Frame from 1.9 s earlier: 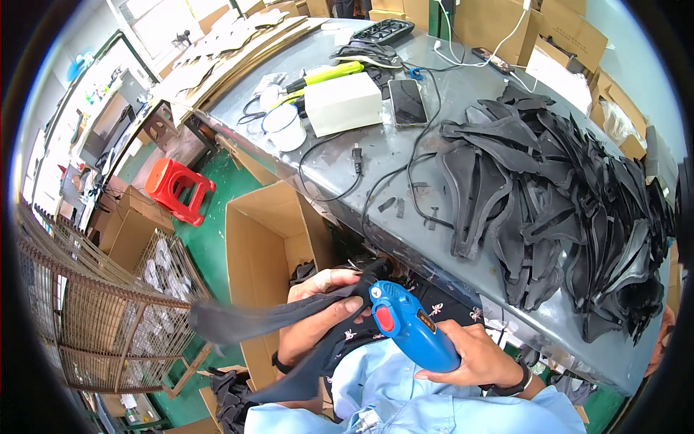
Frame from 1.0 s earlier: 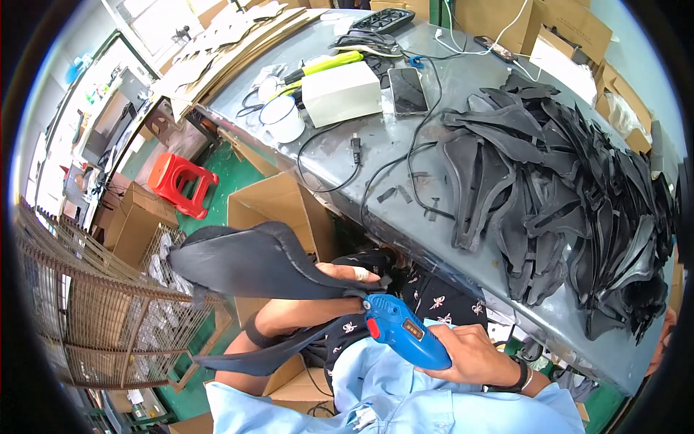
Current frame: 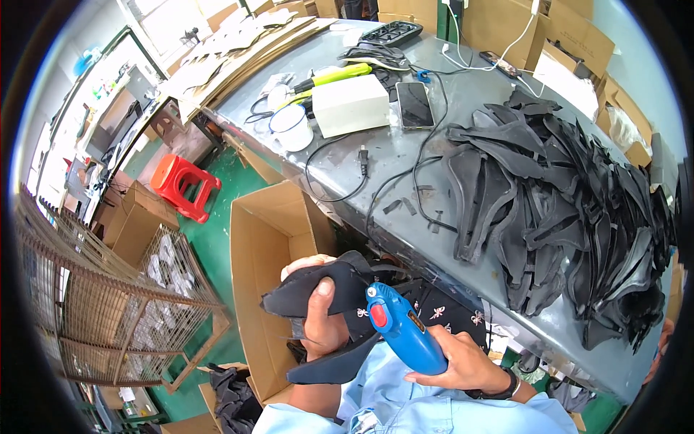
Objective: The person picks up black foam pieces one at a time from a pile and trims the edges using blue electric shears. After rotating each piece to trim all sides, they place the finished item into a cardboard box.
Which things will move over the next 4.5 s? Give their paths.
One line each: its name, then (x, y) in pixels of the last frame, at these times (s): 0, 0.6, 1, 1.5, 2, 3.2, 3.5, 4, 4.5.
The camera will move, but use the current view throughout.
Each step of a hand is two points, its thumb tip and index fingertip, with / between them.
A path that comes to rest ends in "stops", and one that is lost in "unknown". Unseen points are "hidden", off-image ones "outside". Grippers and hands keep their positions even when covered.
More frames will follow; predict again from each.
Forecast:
blue electric shears: (404, 328) (404, 327) (401, 335) (446, 272) (437, 302) (420, 321) (444, 312) (436, 311) (488, 296)
black foam piece: (336, 291) (328, 294) (342, 301) (406, 337) (344, 286) (316, 251) (274, 257) hidden hidden
left hand: (327, 285)/(313, 260) (349, 290)/(346, 269) (368, 310)/(372, 288) (413, 336)/(424, 308) (345, 300)/(346, 272) (335, 276)/(331, 263) (259, 256)/(263, 254) (318, 237)/(323, 235) (463, 221)/(459, 218)
right hand: (407, 384)/(418, 338) (410, 370)/(426, 332) (407, 384)/(419, 341) (430, 335)/(440, 292) (423, 355)/(448, 314) (419, 361)/(436, 328) (433, 355)/(454, 320) (426, 351)/(450, 318) (458, 333)/(487, 314)

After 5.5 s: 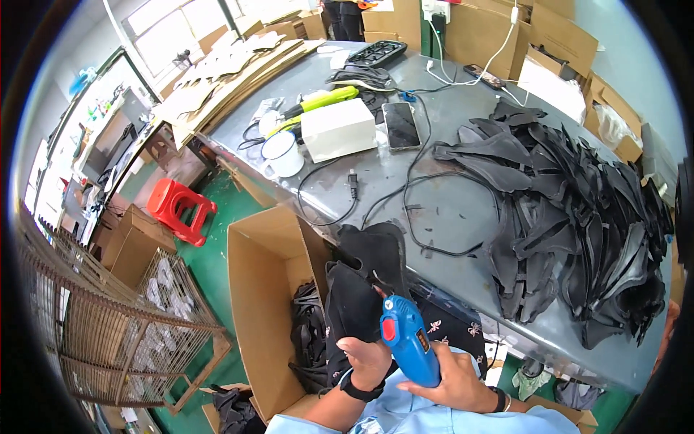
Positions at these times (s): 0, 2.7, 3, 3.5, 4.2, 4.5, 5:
blue electric shears: (409, 339) (409, 341) (409, 342) (408, 343) (405, 346) (396, 352) (399, 346)
black foam piece: (363, 280) (294, 313) (297, 316) (308, 323) (287, 285) (312, 289) (338, 303)
left hand: (334, 339)/(376, 294) (301, 304)/(327, 282) (326, 307)/(328, 281) (327, 312)/(318, 286) (358, 321)/(362, 297) (370, 319)/(379, 301) (388, 335)/(393, 318)
right hand: (399, 390)/(427, 345) (413, 381)/(429, 344) (413, 383)/(429, 344) (410, 389)/(426, 345) (412, 387)/(425, 349) (404, 399)/(411, 354) (407, 403)/(412, 350)

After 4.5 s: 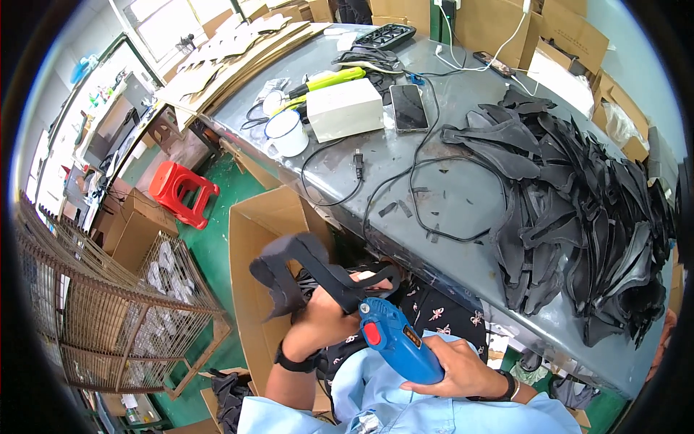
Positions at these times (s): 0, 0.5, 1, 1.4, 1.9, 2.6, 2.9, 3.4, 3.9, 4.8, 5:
blue electric shears: (399, 340) (403, 334) (397, 336) (408, 323) (409, 329) (409, 340) (403, 342) (411, 328) (406, 343) (403, 338) (400, 337)
black foam piece: (314, 271) (341, 287) (327, 282) (324, 299) (313, 315) (278, 284) (286, 277) (268, 291) (282, 295) (310, 292) (317, 289)
left hand: (373, 305)/(383, 286) (391, 322)/(396, 304) (325, 262)/(327, 245) (338, 281)/(331, 264) (359, 296)/(356, 276) (361, 317)/(372, 295) (370, 312)/(384, 291) (328, 291)/(323, 252) (353, 319)/(362, 280) (301, 285)/(285, 257) (314, 291)/(299, 269)
right hand: (406, 389)/(414, 342) (409, 394)/(416, 338) (402, 385)/(417, 338) (412, 370)/(428, 327) (415, 376)/(428, 332) (424, 374)/(431, 341) (416, 377)/(422, 343) (417, 371)/(427, 331) (421, 381)/(425, 347) (412, 382)/(419, 340) (409, 386)/(416, 341)

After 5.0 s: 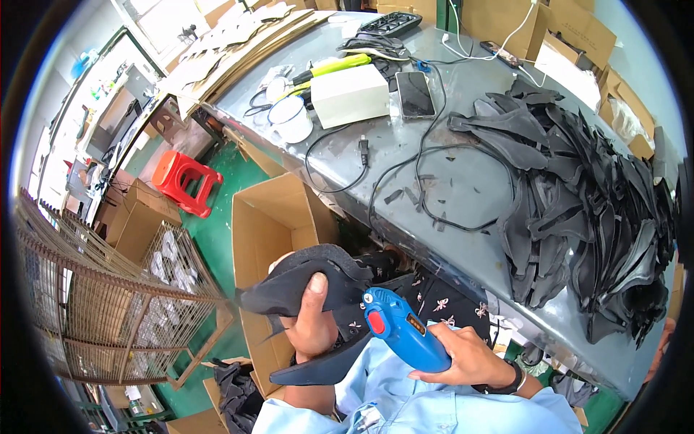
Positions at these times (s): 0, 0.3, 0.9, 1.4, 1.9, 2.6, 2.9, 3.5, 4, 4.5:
blue electric shears: (404, 329) (403, 329) (405, 326) (405, 324) (468, 242) (420, 312) (418, 316) (419, 317) (421, 310) (448, 289)
black foam piece: (320, 279) (320, 291) (324, 297) (351, 322) (389, 314) (318, 276) (313, 267) (307, 261) (270, 258) hidden
left hand: (317, 281)/(301, 257) (333, 291)/(315, 268) (355, 296)/(357, 278) (377, 334)/(387, 301) (390, 345)/(410, 284) (325, 298)/(330, 268) (317, 293)/(327, 265) (330, 285)/(327, 273) (271, 271)/(276, 272) (418, 158)/(425, 158)
right hand: (413, 380)/(420, 333) (407, 389)/(421, 343) (413, 368)/(426, 329) (416, 373)/(427, 330) (432, 308)/(459, 264) (415, 362)/(437, 318) (429, 353)/(440, 319) (421, 354)/(437, 324) (420, 349)/(437, 315) (432, 331)/(456, 298)

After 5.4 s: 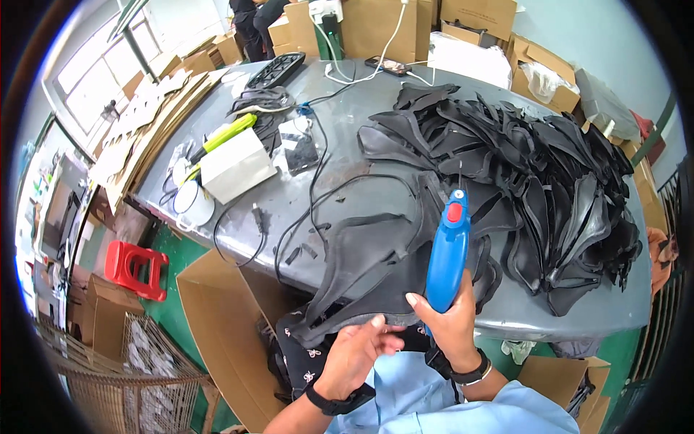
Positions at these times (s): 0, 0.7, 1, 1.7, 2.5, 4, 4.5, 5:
blue electric shears: (448, 251) (348, 349) (337, 361) (350, 296) (338, 353) (346, 366) (335, 371) (342, 371)
black foam piece: (371, 271) (289, 314) (281, 310) (331, 351) (238, 365) (230, 369) (235, 368) (212, 328)
left hand: (380, 320)/(393, 328) (263, 347)/(254, 322) (269, 354)/(255, 332) (316, 363)/(311, 340) (229, 369)/(233, 329) (233, 365)/(224, 337) (255, 358)/(245, 333) (277, 359)/(278, 338)
right hand: (410, 296)/(440, 273) (352, 394)/(366, 352) (349, 404)/(358, 362) (340, 362)/(361, 312) (346, 402)/(357, 359) (369, 401)/(359, 364) (355, 411)/(349, 371) (370, 404)/(358, 370)

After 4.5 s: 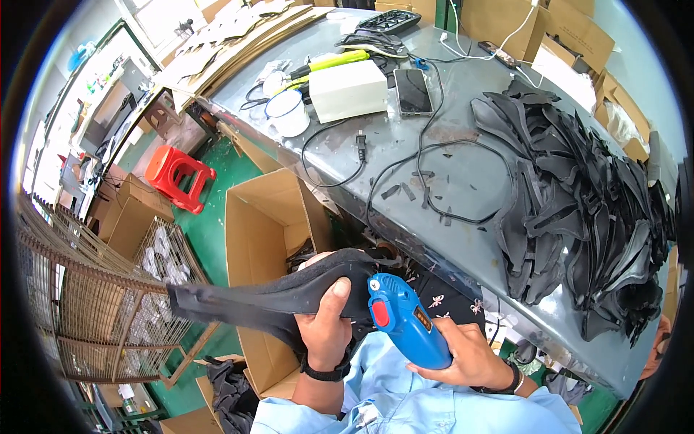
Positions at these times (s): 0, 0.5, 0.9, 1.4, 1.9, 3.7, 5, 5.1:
blue electric shears: (408, 320) (406, 324) (400, 328) (403, 327) (394, 327) (408, 335) (400, 321) (400, 321)
black foam piece: (298, 293) (282, 243) (313, 265) (337, 281) (336, 272) (273, 287) (332, 293) (332, 293)
left hand: (339, 285)/(330, 255) (354, 293)/(365, 269) (389, 294)/(390, 265) (402, 310)/(406, 284) (329, 275)/(360, 243) (366, 310)/(386, 291) (334, 288)/(316, 262) (335, 288)/(316, 260)
right hand: (412, 369)/(422, 323) (421, 365)/(426, 325) (407, 384)/(413, 333) (411, 385)/(417, 331) (407, 378)/(410, 325) (430, 373)/(430, 337) (404, 375)/(418, 330) (404, 375)/(418, 329)

